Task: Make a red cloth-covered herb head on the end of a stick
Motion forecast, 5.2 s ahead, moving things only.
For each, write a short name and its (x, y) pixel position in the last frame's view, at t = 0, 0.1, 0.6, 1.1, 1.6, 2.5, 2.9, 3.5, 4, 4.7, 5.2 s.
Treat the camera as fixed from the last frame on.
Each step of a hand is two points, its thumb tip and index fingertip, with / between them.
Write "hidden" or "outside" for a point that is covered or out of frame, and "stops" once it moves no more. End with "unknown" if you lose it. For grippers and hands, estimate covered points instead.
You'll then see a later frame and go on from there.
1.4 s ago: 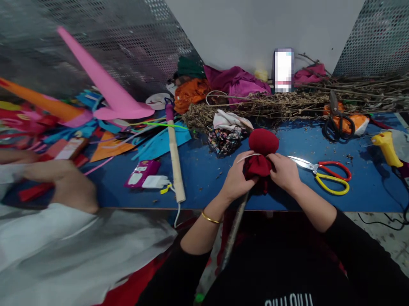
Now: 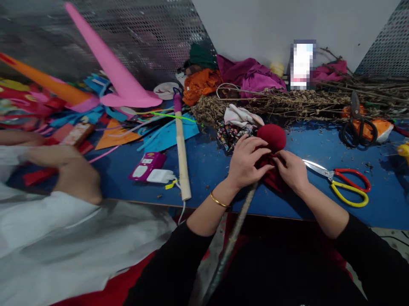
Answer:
left hand: (267, 161)/(269, 154) (266, 156)/(267, 155) (261, 151)/(260, 154) (261, 157)/(262, 156) (256, 151)/(256, 153) (263, 157)/(267, 153) (261, 149)/(262, 153) (261, 148)/(261, 153) (265, 151)/(265, 158) stops
right hand: (275, 158)/(273, 159) (275, 158)/(273, 160) (270, 162)/(273, 154) (271, 157)/(269, 157) (274, 154)/(275, 159) (275, 157)/(272, 158) (269, 159)/(267, 151) (271, 155)/(272, 157) (276, 164)/(281, 174) (274, 165)/(278, 175) (271, 168)/(279, 164)

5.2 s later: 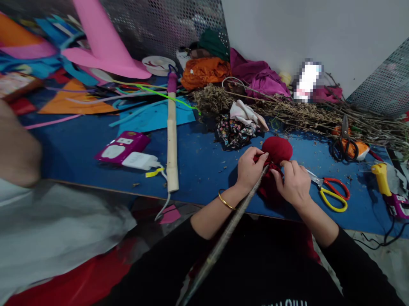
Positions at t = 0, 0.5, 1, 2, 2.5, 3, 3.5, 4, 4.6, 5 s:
stick with red cloth-covered head: (272, 163) (270, 162) (267, 167) (265, 168) (261, 165) (266, 171) (272, 172) (268, 171) stops
left hand: (265, 154)/(265, 159) (266, 154)/(266, 161) (264, 177)/(265, 161) (262, 177)/(266, 163) (262, 175)/(265, 164) (271, 179)/(268, 171) (271, 178)/(270, 173) (271, 177)/(270, 175) (268, 177)/(269, 170) (258, 170)/(261, 160)
right hand: (272, 169)/(279, 167) (271, 164)/(275, 167) (275, 167)/(273, 169) (268, 170)/(273, 176) (262, 170)/(270, 178) (271, 174)/(273, 177) (283, 160)/(294, 146) (271, 162)/(282, 139) (275, 171)/(276, 172) (271, 176)/(269, 177)

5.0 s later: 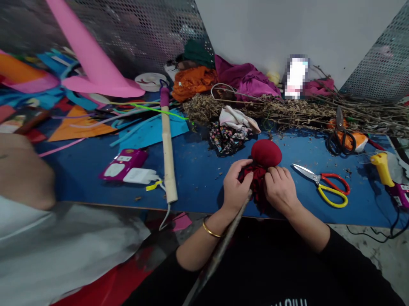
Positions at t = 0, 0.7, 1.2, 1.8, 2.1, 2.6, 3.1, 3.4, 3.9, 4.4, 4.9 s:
left hand: (252, 173)/(254, 162) (254, 168)/(256, 167) (252, 167)/(252, 169) (254, 175)/(253, 169) (250, 173)/(251, 173) (254, 172)/(259, 171) (260, 174)/(264, 171) (256, 174)/(260, 172) (254, 174)/(259, 172) (263, 171)/(266, 171) (259, 166)/(261, 169)
right hand: (266, 178)/(265, 178) (264, 175)/(261, 168) (272, 174)/(272, 178) (264, 180)/(266, 171) (261, 174)/(258, 170) (267, 171)/(267, 173) (272, 172)/(269, 177) (273, 174)/(270, 178) (265, 172)/(267, 175) (269, 171)/(269, 174) (268, 172)/(268, 167)

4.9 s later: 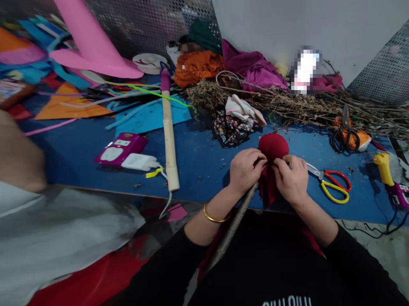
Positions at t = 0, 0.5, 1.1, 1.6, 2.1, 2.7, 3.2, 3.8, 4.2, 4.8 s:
stick with red cloth-covered head: (269, 163) (259, 160) (261, 159) (261, 160) (264, 163) stops
left hand: (266, 159)/(266, 162) (256, 156)/(257, 157) (259, 164)/(260, 154) (254, 153)/(262, 146) (291, 153)/(294, 156) (286, 147)/(291, 149) (272, 156)/(290, 141) (271, 155)/(289, 144) (277, 152)/(289, 143) (272, 157)/(289, 143)
right hand: (275, 165)/(274, 161) (259, 156)/(259, 154) (265, 156)/(267, 158) (269, 160)/(268, 160) (274, 164)/(270, 162) (265, 166)/(268, 169) (268, 166)/(273, 166) (272, 165)/(272, 164) (273, 164)/(272, 162) (269, 167)/(272, 169)

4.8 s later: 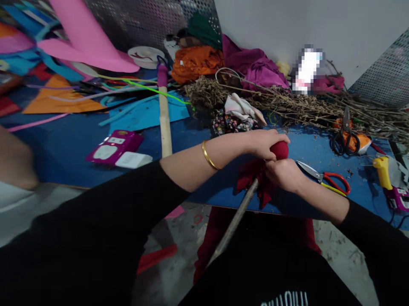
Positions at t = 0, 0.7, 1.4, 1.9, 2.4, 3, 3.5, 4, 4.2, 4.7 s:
stick with red cloth-covered head: (264, 165) (262, 168) (262, 170) (263, 169) (262, 169) (259, 166) (258, 168) (255, 168) stops
left hand: (272, 159)/(289, 145) (272, 160)/(287, 147) (273, 163)/(287, 147) (267, 162)/(287, 145) (267, 162)/(282, 140) (264, 161)/(276, 137) (268, 161)/(278, 139) (264, 160)/(278, 143) (264, 161)/(278, 144) (264, 163)/(280, 146)
right hand: (268, 169)/(271, 171) (263, 175)/(267, 176) (263, 173)/(265, 175) (266, 172)/(268, 175) (268, 173)/(276, 172) (261, 168)/(267, 169) (261, 169)/(263, 168) (258, 170)/(260, 173) (254, 175)/(258, 178) (252, 178)/(257, 181)

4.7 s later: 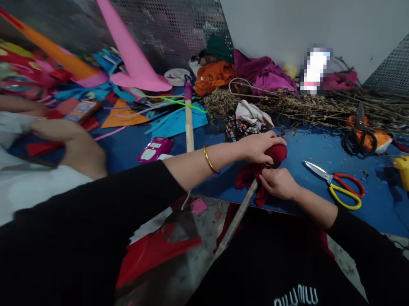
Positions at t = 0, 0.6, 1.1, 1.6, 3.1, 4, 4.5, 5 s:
stick with red cloth-covered head: (261, 169) (263, 168) (269, 168) (269, 167) (264, 171) (264, 175) (259, 171) (252, 171)
left hand: (270, 163)/(285, 146) (271, 162)/(281, 138) (274, 162)/(284, 139) (275, 162)/(284, 140) (272, 165)/(288, 148) (272, 169)/(293, 155) (260, 164)/(280, 144) (260, 163)/(272, 139)
right hand: (259, 177)/(264, 180) (267, 177)/(272, 180) (270, 180)/(277, 173) (274, 173)/(275, 172) (261, 185)/(263, 186) (267, 184)/(268, 182) (256, 197)/(263, 193) (263, 174)/(262, 171)

